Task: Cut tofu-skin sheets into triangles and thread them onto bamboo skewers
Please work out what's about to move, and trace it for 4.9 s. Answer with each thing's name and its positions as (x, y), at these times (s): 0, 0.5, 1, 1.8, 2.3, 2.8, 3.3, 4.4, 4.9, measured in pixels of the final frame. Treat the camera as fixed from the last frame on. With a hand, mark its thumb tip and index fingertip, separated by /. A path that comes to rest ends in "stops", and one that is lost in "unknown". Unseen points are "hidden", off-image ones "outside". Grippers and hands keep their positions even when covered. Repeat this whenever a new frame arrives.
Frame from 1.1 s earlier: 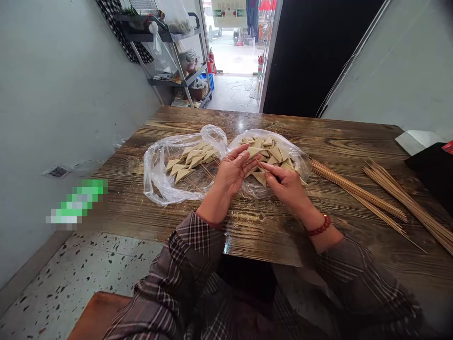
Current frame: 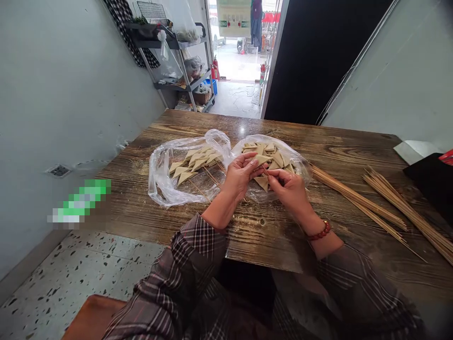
bamboo skewer: (276, 177) (275, 183) (275, 182) (276, 184) (271, 182) (274, 182) (293, 171) (285, 171) (277, 180)
tofu-skin triangle: (262, 160) (262, 161) (264, 162) (268, 165) (255, 157) (260, 158) (286, 154) (280, 157) (265, 169)
left hand: (261, 159)/(256, 156) (259, 154)/(263, 155) (264, 159)/(267, 159) (269, 161)/(273, 162) (254, 151)/(256, 153) (261, 154)/(262, 156) (265, 155)/(266, 155) (262, 159)/(259, 157) (253, 156)/(257, 150)
right hand: (268, 177)/(262, 174) (265, 179)/(260, 178) (266, 178)/(262, 178) (267, 176)/(263, 178) (263, 179)/(258, 178) (266, 176)/(260, 178) (284, 162)/(281, 167) (283, 164)/(279, 168) (268, 177)/(266, 181)

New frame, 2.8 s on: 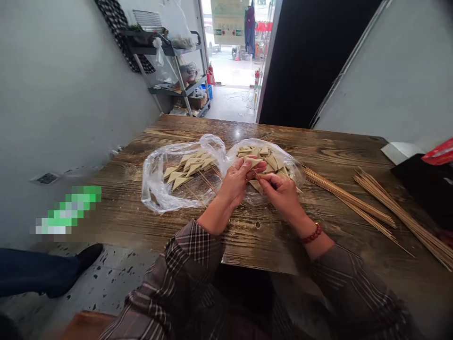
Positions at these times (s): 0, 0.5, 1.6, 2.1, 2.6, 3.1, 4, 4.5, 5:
bamboo skewer: (268, 186) (286, 174) (279, 174) (272, 184) (272, 183) (272, 185) (278, 190) stops
tofu-skin triangle: (254, 162) (279, 158) (274, 161) (260, 173) (261, 173) (261, 176) (266, 183) stops
left hand: (255, 158)/(256, 160) (258, 159)/(260, 159) (256, 163)/(253, 161) (248, 161)/(251, 155) (254, 166)/(251, 158) (245, 159)/(244, 157) (243, 162)/(244, 158) (244, 162)/(247, 157) (244, 162)/(248, 155)
right hand: (260, 180)/(255, 182) (277, 166)/(274, 170) (277, 168)/(273, 172) (263, 180)/(261, 185) (263, 179)/(262, 184) (264, 183)/(263, 189) (270, 190)/(267, 194) stops

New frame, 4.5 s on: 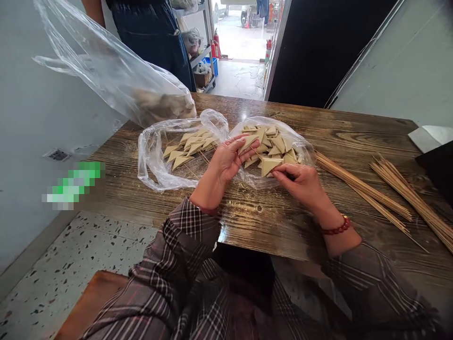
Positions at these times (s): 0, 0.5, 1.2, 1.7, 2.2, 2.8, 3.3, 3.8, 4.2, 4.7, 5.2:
tofu-skin triangle: (269, 165) (269, 166) (271, 166) (270, 165) (269, 164) (267, 164) (268, 164) (268, 163) (267, 162) (267, 160) (261, 155)
tofu-skin triangle: (249, 142) (250, 143) (253, 143) (256, 144) (252, 143) (256, 141) (257, 144) (260, 144) (261, 146) (263, 147) (258, 142)
left hand: (247, 141)/(250, 135) (247, 141)/(251, 134) (252, 140)/(254, 135) (257, 140)/(257, 137) (248, 129)/(257, 134) (255, 136)/(259, 137) (258, 137)/(262, 139) (259, 138)/(264, 141) (263, 140)/(266, 144) (262, 138)/(270, 143) (258, 138)/(268, 141)

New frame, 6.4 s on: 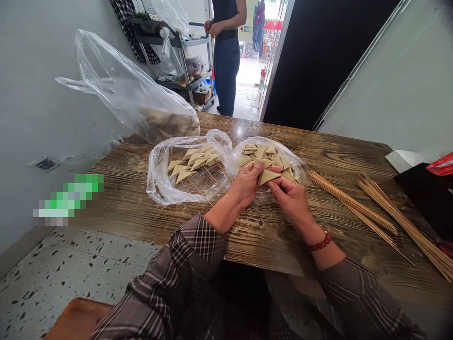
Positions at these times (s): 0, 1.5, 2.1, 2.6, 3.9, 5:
bamboo skewer: (275, 187) (294, 172) (288, 175) (288, 176) (279, 183) (279, 180)
tofu-skin triangle: (268, 177) (291, 163) (286, 165) (285, 167) (273, 176) (274, 174)
tofu-skin triangle: (263, 164) (288, 152) (282, 153) (282, 154) (266, 165) (267, 163)
left hand: (270, 159)/(278, 170) (262, 161)/(263, 153) (259, 159)/(262, 149) (261, 166)/(260, 164) (248, 157)/(250, 148) (260, 167)/(256, 154)
right hand: (268, 183)/(269, 192) (293, 171)/(286, 175) (288, 172)/(281, 177) (286, 174)/(280, 178) (276, 183)/(272, 188) (277, 181)/(273, 186)

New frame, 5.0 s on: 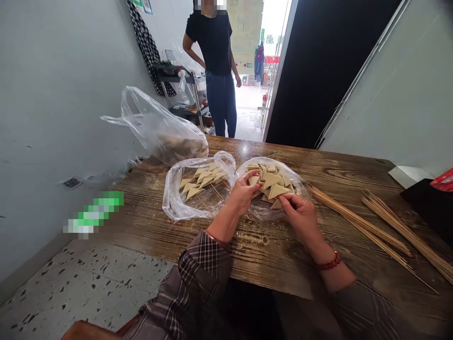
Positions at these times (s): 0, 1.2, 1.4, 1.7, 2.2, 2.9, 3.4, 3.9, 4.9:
bamboo skewer: (282, 196) (279, 204) stops
tofu-skin triangle: (277, 191) (271, 199) stops
tofu-skin triangle: (270, 180) (262, 189) stops
tofu-skin triangle: (253, 180) (251, 170) stops
left hand: (264, 184)/(260, 172) (246, 171)/(250, 172) stops
right hand: (280, 198)/(277, 202) (276, 206)/(274, 211) stops

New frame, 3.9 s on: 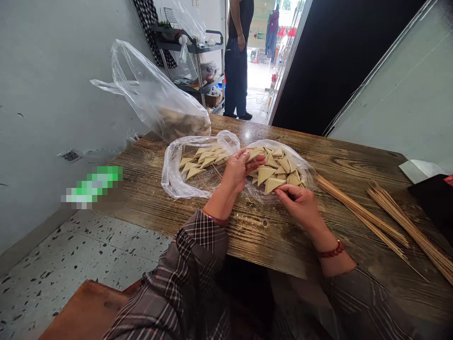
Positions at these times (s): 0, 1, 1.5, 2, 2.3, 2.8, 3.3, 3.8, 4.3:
tofu-skin triangle: (254, 153) (255, 154) (258, 154) (254, 157) (256, 158) (259, 159) stops
left hand: (251, 152)/(254, 151) (251, 152)/(255, 151) (257, 152)/(260, 154) (249, 149)/(258, 151) (254, 152)/(261, 154) (258, 152)/(263, 157) (260, 153)/(265, 158) stops

